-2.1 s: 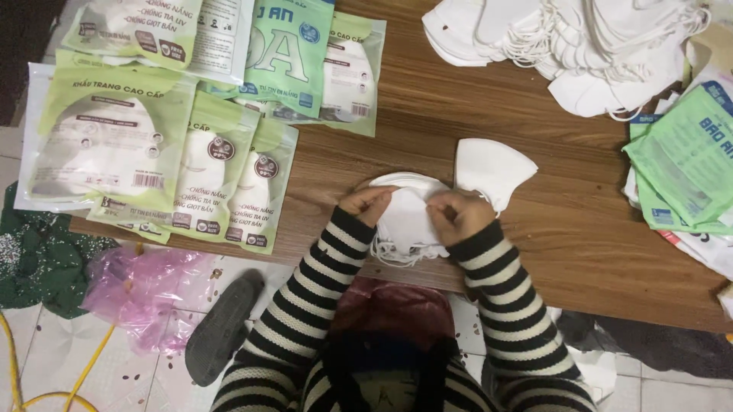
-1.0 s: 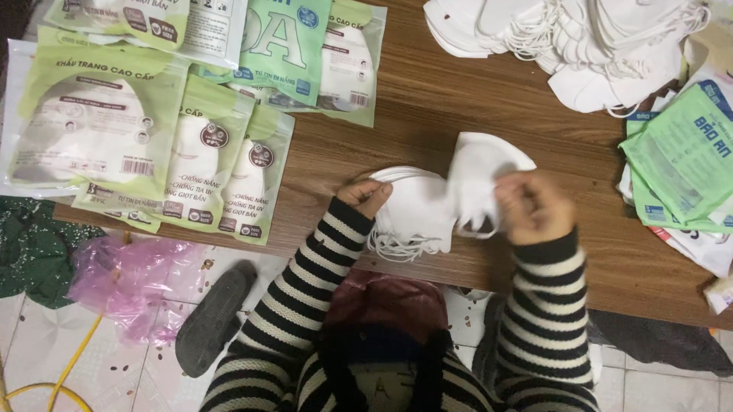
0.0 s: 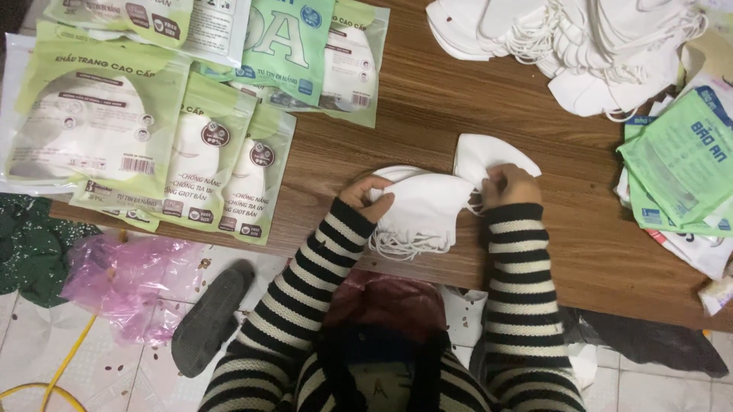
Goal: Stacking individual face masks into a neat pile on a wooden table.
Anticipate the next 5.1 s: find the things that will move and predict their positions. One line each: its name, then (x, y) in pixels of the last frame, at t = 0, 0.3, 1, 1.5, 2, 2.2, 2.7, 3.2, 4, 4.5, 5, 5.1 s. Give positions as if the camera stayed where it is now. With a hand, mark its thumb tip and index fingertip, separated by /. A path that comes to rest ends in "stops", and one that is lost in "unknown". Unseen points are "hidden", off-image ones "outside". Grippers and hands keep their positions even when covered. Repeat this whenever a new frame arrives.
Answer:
stack of white face masks: (415, 209) (416, 209) (416, 210) (416, 212) (412, 210) (408, 210) (413, 207) (407, 209) (345, 171) (406, 200) (413, 203) (414, 202)
bunch of white face masks: hidden hidden hidden hidden hidden hidden hidden hidden (426, 198) (507, 148) (503, 144) (503, 144)
white face mask: (493, 160) (504, 162) (424, 203) (423, 204) hidden hidden hidden hidden hidden hidden hidden hidden
white face mask: hidden hidden (484, 162) (484, 164) (427, 202) (414, 205) (417, 201) hidden hidden hidden hidden hidden
white face mask: hidden hidden hidden hidden (487, 163) (487, 163) (482, 162) (445, 179) (345, 169) hidden hidden hidden
left hand: (392, 196)/(389, 185) (389, 193)/(395, 177) (385, 192)/(389, 192) (386, 189)/(389, 190) (384, 184)/(387, 201) (393, 189)/(391, 191) (388, 188)/(389, 188) (383, 181)/(390, 180) (301, 169)/(309, 164) (381, 179)/(388, 178) (389, 183)/(399, 182) (387, 182)/(396, 181)
right hand: (485, 182)/(492, 175) (514, 175)/(518, 170) (492, 176)/(500, 166) (500, 178)/(501, 165) (441, 217)/(439, 201) (428, 211)/(424, 202) (481, 188)/(490, 178) (446, 205)/(455, 188) (385, 242)/(387, 215) (489, 176)/(490, 151) (504, 143)/(535, 111) (504, 144)/(536, 114)

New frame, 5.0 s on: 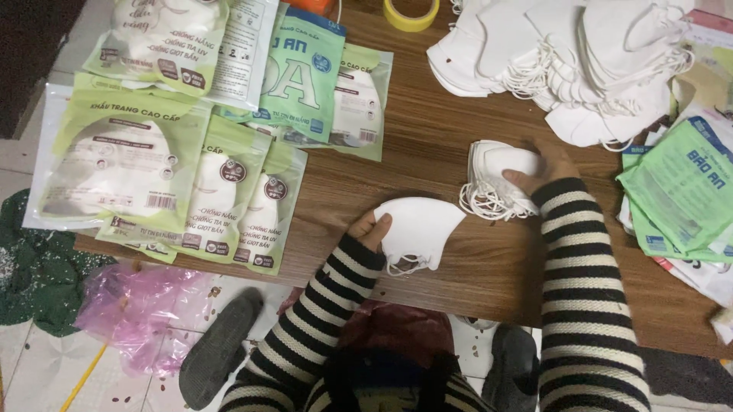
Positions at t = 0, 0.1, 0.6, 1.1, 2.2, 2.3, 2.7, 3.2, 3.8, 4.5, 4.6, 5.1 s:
stack of white face masks: (417, 230) (418, 229) (415, 228) (402, 229) (419, 236) (420, 236) (412, 232) (414, 236) (420, 237) (418, 236) (413, 235) (411, 238)
white face mask: (506, 172) (508, 170) (515, 179) (449, 230) (421, 235) (422, 235) hidden hidden hidden hidden hidden hidden
white face mask: hidden hidden hidden (509, 172) (505, 170) (506, 170) (488, 204) (416, 237) (421, 237) hidden hidden hidden
white face mask: hidden hidden hidden hidden hidden hidden hidden (510, 173) (504, 170) (516, 179) (494, 198) (420, 236)
right hand: (503, 171)/(532, 140) (503, 171)/(534, 143) (540, 159)/(555, 165) (456, 202)/(461, 191) (514, 175)/(535, 157) (512, 177)/(536, 166) (519, 185)/(530, 186) (427, 217)/(434, 210) (500, 177)/(529, 151) (553, 170)/(562, 170) (527, 180)/(535, 176) (447, 213)/(451, 203)

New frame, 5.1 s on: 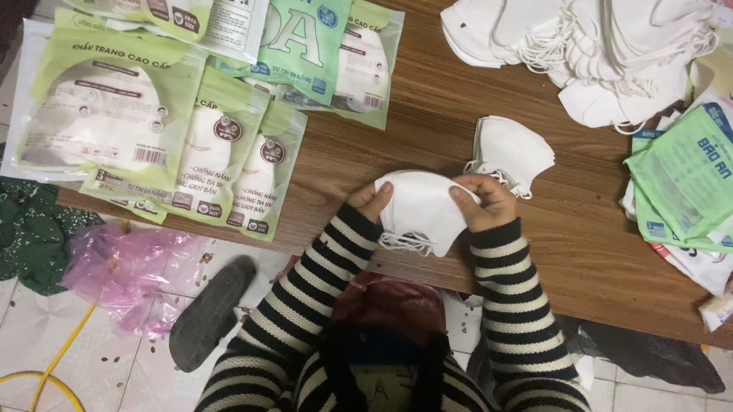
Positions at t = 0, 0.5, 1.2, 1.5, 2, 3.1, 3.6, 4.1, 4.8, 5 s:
white face mask: (515, 150) (515, 150) (515, 150) (515, 150) (509, 151) (467, 198) (424, 209) (425, 211) hidden hidden
white face mask: hidden hidden hidden hidden hidden hidden (517, 149) (507, 148) (487, 177) (431, 209)
left hand: (394, 178)/(405, 190) (393, 176)/(401, 183) (409, 191)/(407, 192) (409, 192)/(409, 193) (408, 194)/(407, 194) (395, 183)/(404, 181) (413, 191)/(411, 190) (412, 192)/(409, 189) (405, 189)/(404, 188) (398, 184)/(402, 184)
right hand: (452, 188)/(457, 178) (460, 190)/(480, 174) (456, 176)/(463, 177) (512, 159)/(555, 132) (512, 159)/(542, 148) (498, 184)/(510, 174) (459, 176)/(464, 177) (509, 160)/(538, 143) (502, 181)/(515, 157) (440, 209)/(452, 174)

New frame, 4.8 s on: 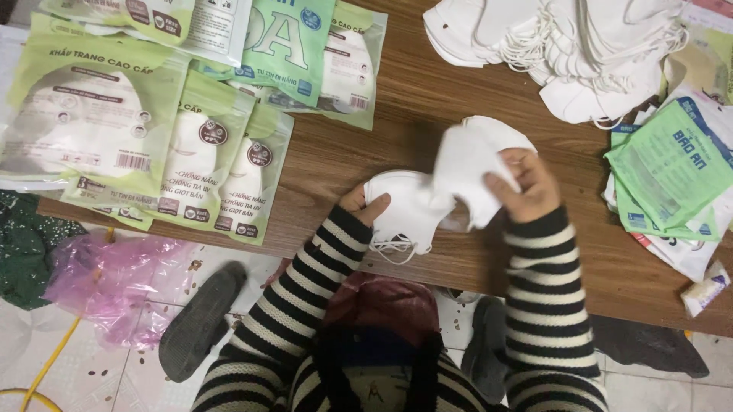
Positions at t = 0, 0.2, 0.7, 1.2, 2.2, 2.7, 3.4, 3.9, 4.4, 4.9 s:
white face mask: (472, 173) (418, 207) (407, 207) (411, 207) hidden hidden hidden hidden hidden hidden
white face mask: hidden (498, 146) (498, 146) (495, 146) (468, 178) (414, 210) (413, 211) hidden hidden hidden
white face mask: hidden hidden hidden hidden hidden (496, 143) (490, 147) (411, 217) stops
left hand: (393, 187)/(392, 186) (386, 183)/(389, 183) (392, 193)/(390, 181) (392, 208)/(403, 195) (385, 190)/(394, 178) stops
right hand: (487, 177)/(499, 153) (428, 207)/(439, 171) (441, 186)/(453, 166) (493, 153)/(529, 131) (502, 158)/(517, 155) (491, 151)/(496, 149) (504, 150)/(518, 152) (421, 201)/(433, 195) (491, 150)/(516, 130) (519, 134)/(528, 135)

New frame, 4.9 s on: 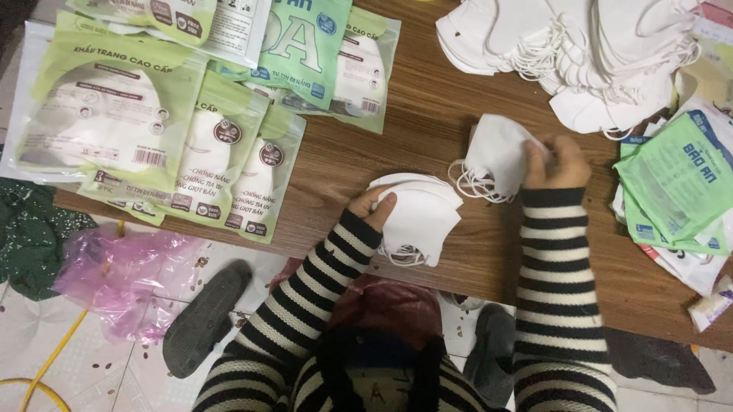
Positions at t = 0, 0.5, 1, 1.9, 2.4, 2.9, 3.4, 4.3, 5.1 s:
white face mask: (502, 153) (420, 218) (420, 220) hidden hidden hidden hidden hidden hidden
white face mask: hidden (506, 153) (497, 153) (439, 208) (424, 224) (426, 222) hidden hidden hidden
white face mask: hidden hidden hidden (505, 151) (499, 153) (498, 153) (449, 210) (426, 222) hidden
white face mask: hidden hidden hidden hidden hidden hidden (499, 150) (494, 154) (434, 222)
left hand: (394, 192)/(401, 184) (400, 187)/(409, 183) (396, 201)/(391, 169) (409, 189)/(421, 188) (407, 201)/(409, 199) (403, 194)/(407, 193) (394, 194)/(399, 193) (403, 199)/(407, 191) (391, 189)/(401, 192)
right hand: (529, 141)/(537, 142) (433, 198)/(439, 190) (493, 157)/(524, 133) (443, 200)/(455, 179) (503, 149)/(525, 135) (511, 162)/(529, 143) (467, 183)/(474, 173) (492, 159)/(521, 135) (452, 194)/(455, 189)

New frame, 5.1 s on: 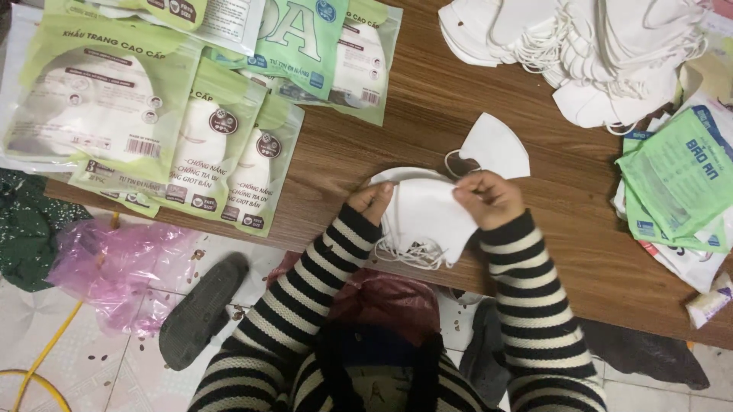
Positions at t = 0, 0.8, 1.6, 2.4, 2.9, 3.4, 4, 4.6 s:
stack of white face masks: (416, 213) (418, 214) (417, 215) (337, 167) (390, 205) (399, 206) (395, 221) (386, 221)
bunch of white face masks: hidden hidden hidden (413, 198) (490, 194) (496, 182) stops
white face mask: (496, 147) (491, 150) (424, 218) (346, 159) hidden hidden hidden hidden
white face mask: hidden hidden hidden hidden (481, 199) (496, 209) (403, 217) (417, 213)
left hand: (391, 183)/(401, 186) (408, 196)/(409, 188) (412, 199)/(411, 196) (304, 154)/(309, 149) (363, 183)/(364, 177) (376, 186)/(378, 180) (374, 188)/(384, 192) (373, 184)/(384, 189)
right hand: (454, 189)/(457, 184) (497, 156)/(520, 155) (433, 211)/(451, 176) (390, 234)/(395, 218) (478, 205)/(500, 183) (527, 211)/(545, 207) (428, 200)/(430, 192) (461, 204)/(464, 199)

